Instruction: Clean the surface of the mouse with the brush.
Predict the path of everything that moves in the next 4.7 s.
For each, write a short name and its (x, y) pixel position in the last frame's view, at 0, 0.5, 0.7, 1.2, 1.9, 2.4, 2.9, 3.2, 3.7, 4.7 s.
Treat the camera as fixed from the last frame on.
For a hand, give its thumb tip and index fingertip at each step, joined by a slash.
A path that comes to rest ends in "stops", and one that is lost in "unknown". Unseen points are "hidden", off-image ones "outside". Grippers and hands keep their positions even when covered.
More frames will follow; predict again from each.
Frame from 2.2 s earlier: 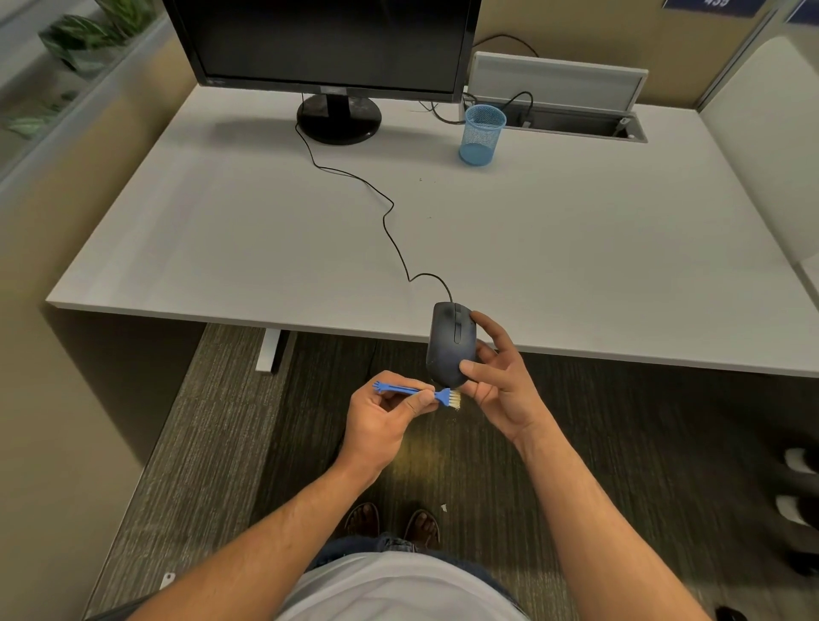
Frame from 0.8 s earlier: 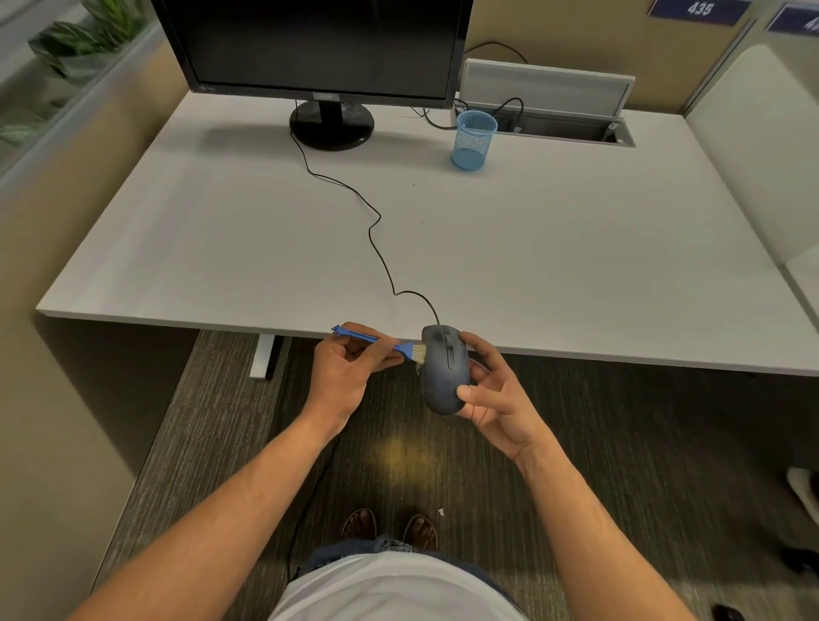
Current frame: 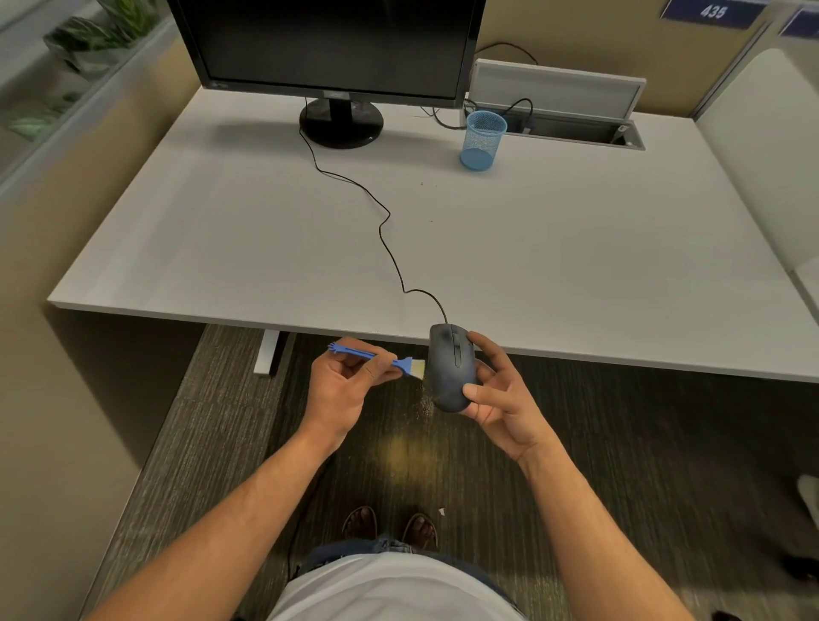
dark gray wired mouse: (452, 366) (448, 364) (451, 363) (451, 363) (452, 373) (438, 389) (433, 396) (433, 395) (437, 398) (434, 403)
small blue brush: (377, 359) (382, 349) (384, 366) (395, 391) (380, 375) (386, 309) (406, 314) (400, 311) (400, 310) (410, 320)
left hand: (388, 358)/(389, 350) (391, 350)/(392, 342) (396, 367)/(397, 358) (407, 392)/(408, 382) (389, 374)/(392, 368) (389, 304)/(395, 304) (412, 314)/(415, 318) (406, 308)/(407, 311) (406, 307)/(407, 309) (415, 319)/(417, 324)
right hand: (460, 391)/(462, 337) (456, 389)/(457, 334) (457, 387)/(460, 333) (457, 386)/(461, 333) (463, 398)/(462, 341) (449, 416)/(446, 356) (442, 419)/(442, 360) (442, 420)/(440, 360) (445, 423)/(445, 363) (443, 428)/(442, 367)

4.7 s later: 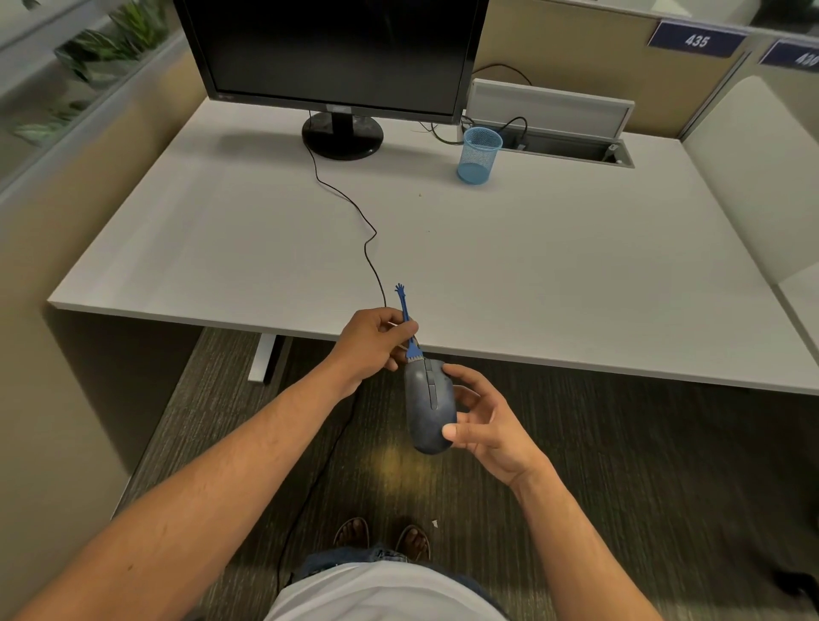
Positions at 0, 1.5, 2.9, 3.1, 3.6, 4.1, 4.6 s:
dark gray wired mouse: (430, 405) (432, 413) (425, 415) (425, 415) (428, 417) (430, 418) (423, 420)
small blue brush: (407, 324) (399, 338) (407, 326) (408, 328) (394, 337) (402, 335) (403, 332)
left hand: (412, 323)/(414, 328) (404, 334)/(406, 339) (413, 323)/(414, 329) (413, 326)/(413, 332) (401, 334)/(401, 344) (407, 333)/(409, 342) (407, 329)/(409, 337)
right hand: (439, 429)/(438, 370) (442, 437)/(440, 377) (432, 438)/(433, 378) (433, 439)/(432, 378) (436, 442)/(436, 380) (438, 442)/(439, 380) (432, 446)/(430, 383)

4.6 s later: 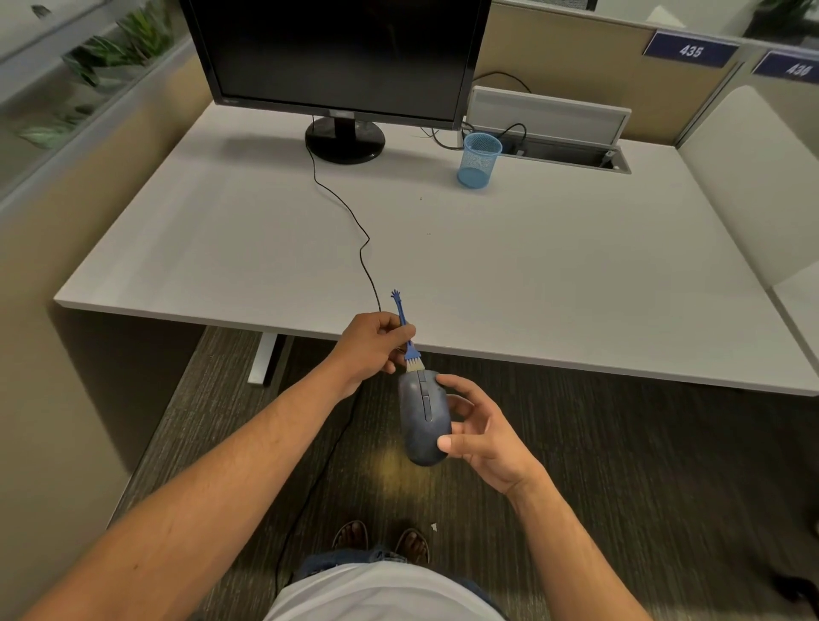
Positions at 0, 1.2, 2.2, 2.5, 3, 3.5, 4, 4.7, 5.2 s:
dark gray wired mouse: (425, 416) (437, 405) (433, 410) (421, 415) (433, 407) (424, 414) (433, 414) (441, 403) (447, 388)
small blue brush: (406, 330) (391, 334) (389, 332) (404, 330) (392, 344) (407, 329) (398, 346) (390, 334) (397, 350)
left hand: (409, 328)/(411, 335) (396, 331)/(397, 340) (394, 326)/(396, 335) (408, 327)/(410, 336) (398, 340)/(397, 349) (412, 326)/(414, 334) (405, 343)/(403, 354) (400, 330)/(401, 335) (406, 347)/(409, 347)
right hand: (434, 441)/(432, 380) (445, 429)/(445, 371) (441, 432)/(440, 374) (431, 439)/(430, 379) (440, 431)/(442, 373) (435, 437)/(433, 378) (440, 439)/(441, 379) (449, 428)/(450, 370) (453, 414)/(456, 360)

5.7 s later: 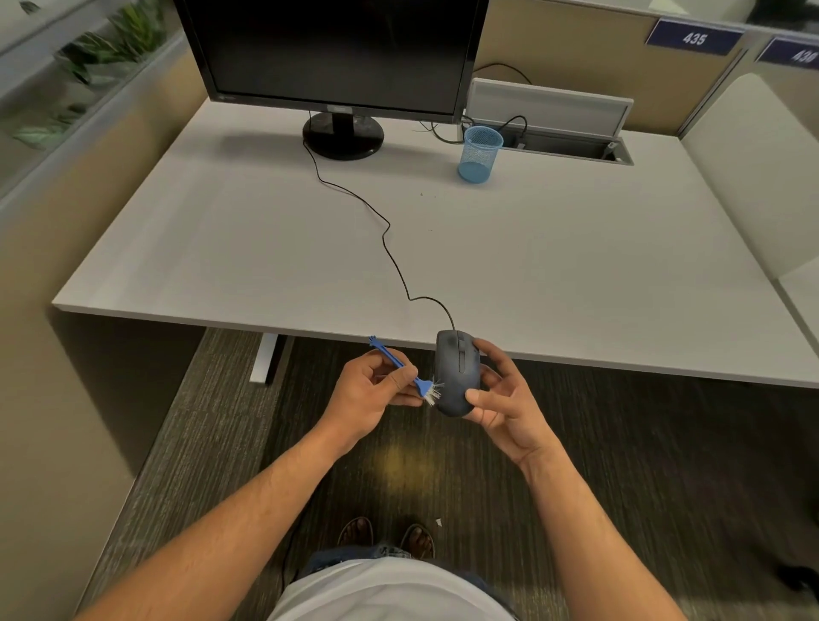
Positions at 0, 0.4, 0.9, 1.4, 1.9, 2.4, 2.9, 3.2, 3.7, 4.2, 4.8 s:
dark gray wired mouse: (457, 373) (454, 355) (460, 365) (452, 379) (458, 369) (464, 363) (450, 378) (451, 377) (458, 369) (459, 363) (456, 372)
small blue brush: (404, 370) (415, 386) (383, 355) (395, 331) (406, 367) (413, 381) (388, 328) (391, 335) (403, 369) (411, 387) (397, 362)
left hand: (412, 370)/(417, 366) (423, 387)/(425, 381) (393, 353)/(393, 348) (406, 329)/(406, 324) (415, 366)/(417, 358) (423, 380)/(423, 372) (397, 325)/(398, 321) (400, 332)/(401, 328) (412, 368)/(413, 363) (420, 388)/(419, 380) (406, 362)/(406, 357)
right hand: (461, 398)/(468, 344) (457, 378)/(467, 327) (465, 389)/(470, 336) (462, 401)/(460, 347) (462, 393)/(467, 340) (468, 386)/(475, 336) (459, 402)/(457, 347) (459, 399)/(458, 345) (463, 391)/(468, 340) (464, 386)/(471, 336) (462, 396)/(467, 342)

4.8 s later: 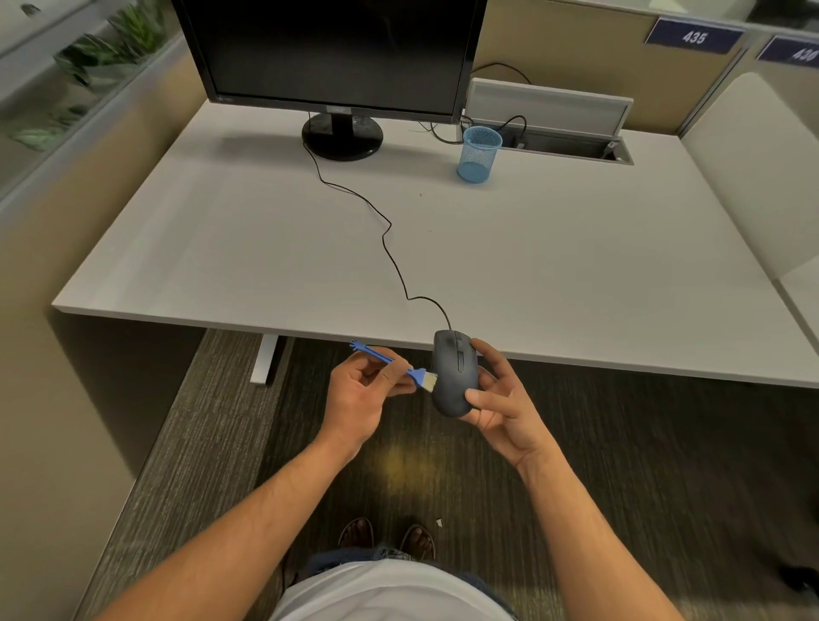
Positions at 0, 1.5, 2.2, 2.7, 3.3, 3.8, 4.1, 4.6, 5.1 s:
small blue brush: (394, 364) (416, 396) (387, 341) (405, 353) (394, 346) (411, 363) (420, 386) (394, 334) (399, 327)
left hand: (403, 363)/(403, 358) (424, 397)/(424, 387) (396, 340)/(399, 334) (415, 355)/(417, 347) (402, 349)/(404, 341) (420, 367)/(425, 359) (427, 390)/(433, 380) (405, 335)/(405, 330) (409, 327)/(408, 322)
right hand: (460, 397)/(465, 343) (466, 387)/(475, 337) (465, 403)/(464, 348) (469, 398)/(467, 345) (470, 397)/(469, 342) (470, 396)/(470, 342) (475, 386)/(477, 336) (474, 390)/(474, 339) (467, 391)/(466, 339)

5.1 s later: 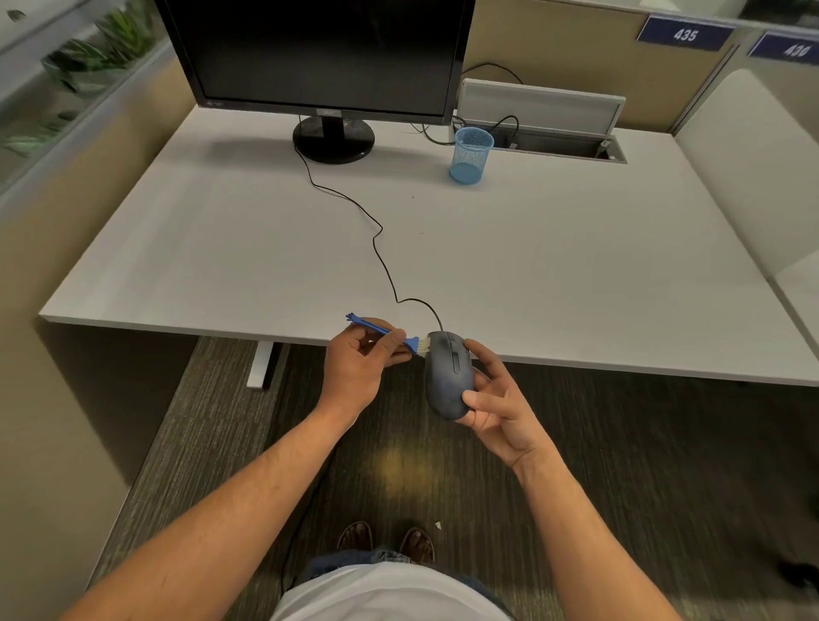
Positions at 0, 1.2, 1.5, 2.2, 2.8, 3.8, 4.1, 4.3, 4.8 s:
dark gray wired mouse: (449, 374) (462, 355) (461, 356) (450, 373) (456, 368) (457, 353) (453, 362) (447, 370) (448, 371)
small blue brush: (388, 333) (418, 387) (424, 393) (380, 326) (396, 358) (408, 391) (379, 357) (369, 328) (394, 351)
left hand: (399, 333)/(397, 328) (428, 390)/(427, 381) (434, 395)/(432, 387) (392, 326)/(392, 322) (408, 359)/(410, 353) (419, 392)/(418, 384) (389, 357)/(390, 353) (382, 328)/(383, 325) (405, 356)/(405, 349)
right hand: (458, 397)/(457, 343) (468, 377)/(475, 329) (466, 377)/(474, 329) (460, 395)/(459, 341) (463, 388)/(464, 337) (461, 375)/(471, 327) (461, 385)/(464, 334) (458, 394)/(456, 339) (456, 394)/(457, 338)

